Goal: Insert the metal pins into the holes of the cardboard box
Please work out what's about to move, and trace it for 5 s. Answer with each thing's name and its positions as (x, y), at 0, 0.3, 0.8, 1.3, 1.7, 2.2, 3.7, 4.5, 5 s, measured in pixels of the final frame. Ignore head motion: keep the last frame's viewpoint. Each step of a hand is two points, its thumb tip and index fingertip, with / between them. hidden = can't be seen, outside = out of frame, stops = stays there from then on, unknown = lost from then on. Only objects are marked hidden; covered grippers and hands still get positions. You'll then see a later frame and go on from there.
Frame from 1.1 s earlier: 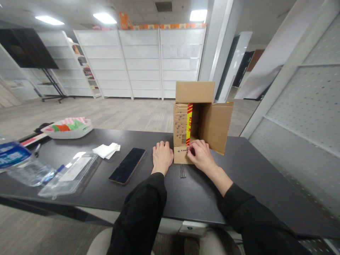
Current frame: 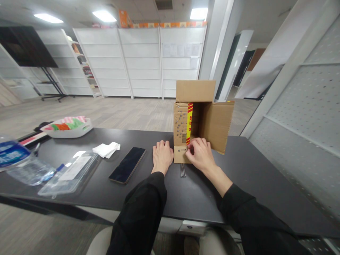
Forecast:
thin dark metal pin: (187, 149) (187, 149) (187, 149) (187, 149) (187, 149) (187, 148) (189, 148) (189, 156) (187, 168)
right hand: (190, 150)/(189, 149) (190, 150)/(190, 150) (190, 150)/(190, 150) (190, 148)/(191, 150) (190, 150)/(190, 151) (190, 152)/(188, 152) (191, 147)/(188, 148) (191, 155)/(189, 155) (190, 163)/(188, 165)

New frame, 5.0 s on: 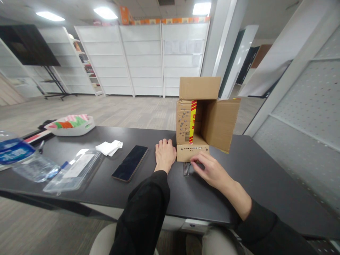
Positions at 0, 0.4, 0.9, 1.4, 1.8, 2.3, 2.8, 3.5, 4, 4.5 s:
right hand: (193, 162)/(191, 164) (192, 172)/(191, 174) (193, 176)/(188, 178) (193, 177)/(189, 178) (194, 175)/(189, 175) (200, 156)/(195, 156) (196, 150)/(195, 145) (193, 150)/(191, 146) (194, 151)/(193, 149) (195, 149)/(194, 149)

